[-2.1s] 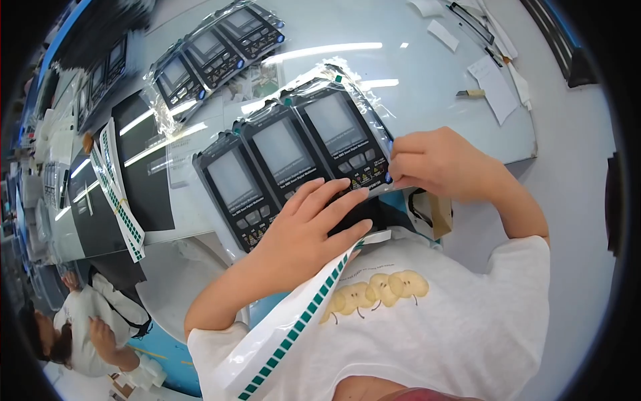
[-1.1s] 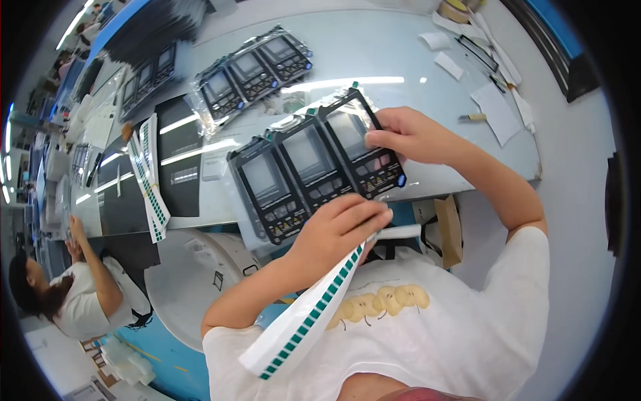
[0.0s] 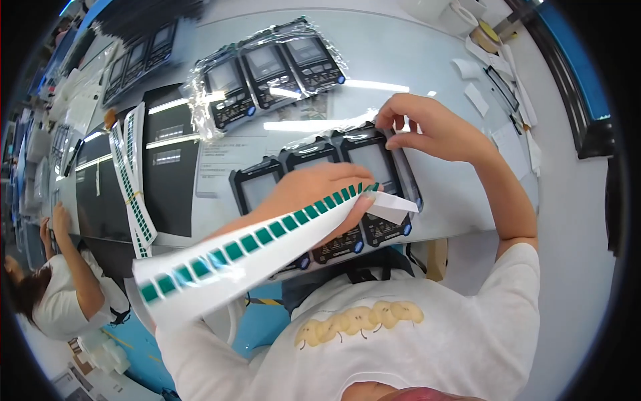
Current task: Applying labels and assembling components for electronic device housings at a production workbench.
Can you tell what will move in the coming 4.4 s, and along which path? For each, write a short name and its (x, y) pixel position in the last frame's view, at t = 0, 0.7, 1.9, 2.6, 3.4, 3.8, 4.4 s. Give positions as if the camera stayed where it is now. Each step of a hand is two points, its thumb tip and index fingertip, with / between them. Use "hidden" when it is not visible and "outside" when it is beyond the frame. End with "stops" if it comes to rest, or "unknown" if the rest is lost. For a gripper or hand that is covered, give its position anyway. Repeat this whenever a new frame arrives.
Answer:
white backing strip with green stickers: (272, 241) (312, 268) (317, 275) (275, 293) (280, 292) (266, 294) (263, 278)
left hand: (363, 200)/(372, 188) (356, 203)/(366, 180) (350, 202)/(361, 178) (298, 217)/(318, 196) (281, 224)/(279, 204) (269, 222)/(269, 203) (266, 214)/(270, 192)
right hand: (389, 142)/(385, 128) (381, 138)/(385, 128) (394, 175)/(397, 171) (348, 171)/(349, 162) (272, 168)/(275, 154) (270, 187)/(266, 176) (308, 32)/(312, 29)

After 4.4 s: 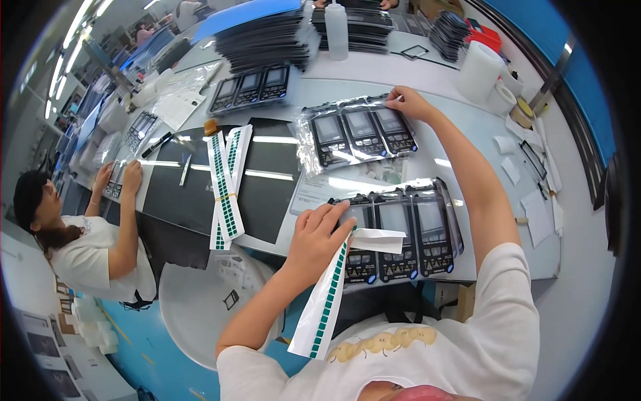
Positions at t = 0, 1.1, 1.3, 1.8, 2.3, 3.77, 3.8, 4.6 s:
white backing strip with green stickers: (327, 291) (319, 269) (318, 271) (322, 274) (330, 276) (341, 279) stops
left hand: (342, 239)/(352, 220) (334, 228)/(349, 213) (337, 227)/(351, 212) (340, 228)/(355, 212) (343, 227)/(356, 211) (351, 227)/(360, 211) stops
right hand: (387, 104)/(389, 101) (371, 101)/(375, 99) (376, 101)/(382, 100) (390, 81)/(396, 99) (399, 107)/(398, 95) (343, 165)/(346, 160) (343, 163)/(347, 160) (370, 63)/(375, 55)

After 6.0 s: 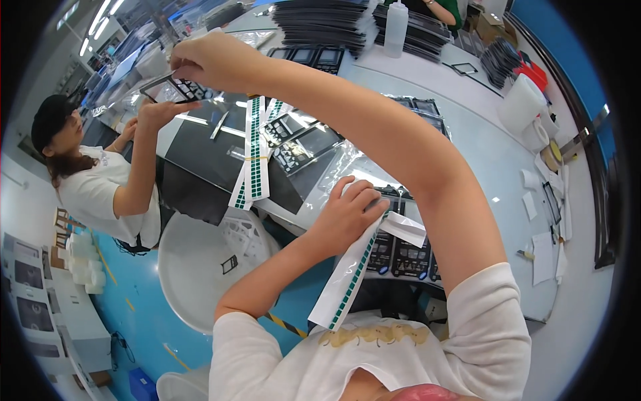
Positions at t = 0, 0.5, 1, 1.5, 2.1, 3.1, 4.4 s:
white backing strip with green stickers: (353, 269) (352, 269) (344, 267) (342, 264) (342, 263) (322, 276) (337, 282)
single black cut-out frame: (175, 90) (157, 100) stops
double black cut-out frame on clear film: (298, 140) (305, 137) (301, 140) (293, 140) (298, 95) (487, 130) (487, 130)
left hand: (371, 218)/(385, 204) (374, 220)/(387, 204) (370, 219)/(386, 202) (368, 218)/(383, 201) (367, 221)/(379, 202) (352, 215)/(369, 202) (360, 231)/(369, 213)
right hand: (178, 74)/(176, 66) (297, 130)/(318, 107) (307, 152)/(320, 131) (304, 145)/(325, 125) (334, 71)/(334, 75) (398, 221)/(395, 194) (363, 193)/(358, 186)

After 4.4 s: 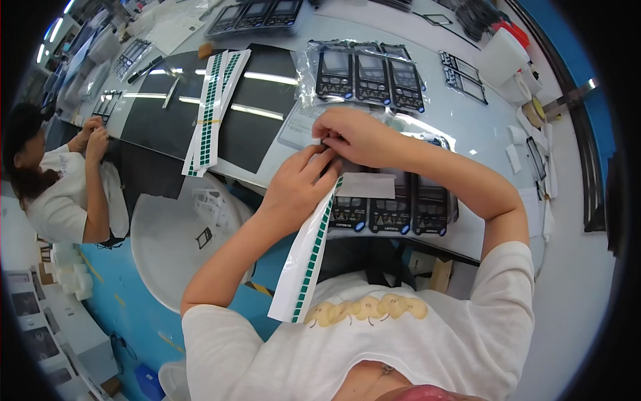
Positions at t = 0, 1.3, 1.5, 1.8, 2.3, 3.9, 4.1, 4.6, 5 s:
white backing strip with green stickers: (309, 246) (251, 186) (280, 139) (363, 122) (360, 135) (429, 130) (426, 167) stops
clear pen with black tip: (539, 183) (539, 183) (539, 183) (539, 183) (539, 183) (507, 154) (507, 156) (540, 168) (503, 175)
left hand: (328, 186)/(336, 165) (310, 157)/(316, 151) (331, 146)/(348, 153) (409, 154)/(424, 156) (401, 159)/(408, 172) (469, 157)/(456, 162) (476, 171)/(467, 165) (471, 177)/(460, 169) (472, 179)/(465, 173)
right hand: (328, 144)/(322, 136) (436, 173)/(430, 162) (436, 185)/(426, 170) (430, 189)/(420, 169) (454, 191)/(449, 173) (501, 144)/(496, 157) (502, 146)/(497, 160) (539, 157)/(533, 155) (502, 178)/(504, 172)

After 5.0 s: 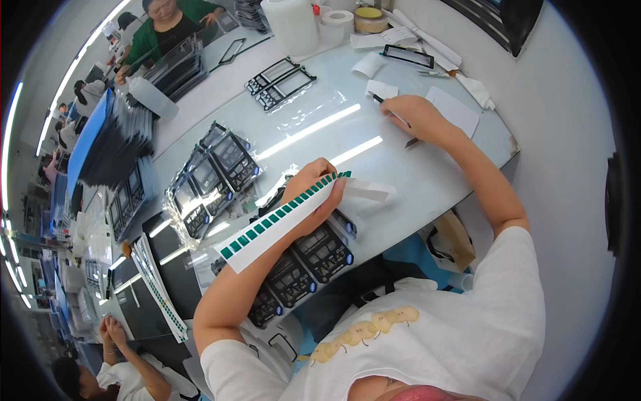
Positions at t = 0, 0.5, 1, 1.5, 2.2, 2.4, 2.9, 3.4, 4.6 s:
white backing strip with green stickers: (288, 218) (290, 209) (318, 233) (319, 258) (320, 255) (331, 259) (335, 261) (331, 261) (336, 251)
clear pen with black tip: (393, 111) (402, 94) (413, 107) (384, 157) (390, 137) (377, 139) (378, 140) (381, 133) (388, 156)
small white paper slip: (382, 89) (379, 88) (366, 175) stops
left hand: (341, 180)/(333, 178) (344, 181)/(335, 181) (352, 194)/(365, 188) (350, 207)/(355, 196) (348, 208)/(354, 196) (350, 206)/(354, 192) (350, 208)/(354, 192) (350, 208)/(354, 193) (354, 204)/(355, 190)
right hand: (394, 116)/(390, 110) (403, 98)/(398, 93) (401, 116)/(401, 114) (361, 161)/(373, 166) (352, 146)/(366, 149) (346, 151)/(365, 154) (349, 153)/(370, 153) (352, 150)/(371, 151) (372, 164)/(384, 154)

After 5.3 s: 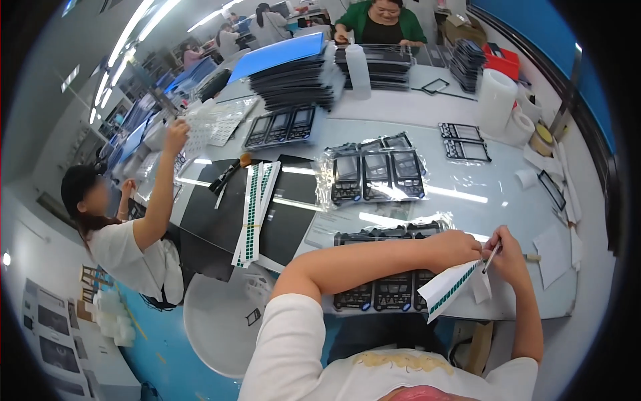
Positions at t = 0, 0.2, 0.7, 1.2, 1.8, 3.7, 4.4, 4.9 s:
white backing strip with green stickers: (453, 284) (451, 280) (444, 284) (424, 283) (423, 248) (329, 261) (315, 318) (352, 206)
clear pen with black tip: (492, 256) (497, 257) (494, 265) (494, 253) (534, 211) (521, 204) stops
small white paper slip: (482, 247) (488, 246) (484, 248) (489, 246) (534, 190) (521, 190) stops
left hand: (465, 267)/(473, 261) (466, 264)/(472, 258) (467, 262)/(470, 258) (463, 261)/(466, 256) (475, 232)/(472, 235) (398, 266)/(410, 260) (334, 273)/(347, 256) (394, 220)/(409, 235)
right hand: (483, 260)/(495, 246) (489, 255)/(500, 242) (484, 270)/(493, 253) (484, 265)/(485, 259) (531, 212)/(530, 190) (442, 248)/(436, 236) (443, 252)/(430, 242) (450, 269)/(431, 250)

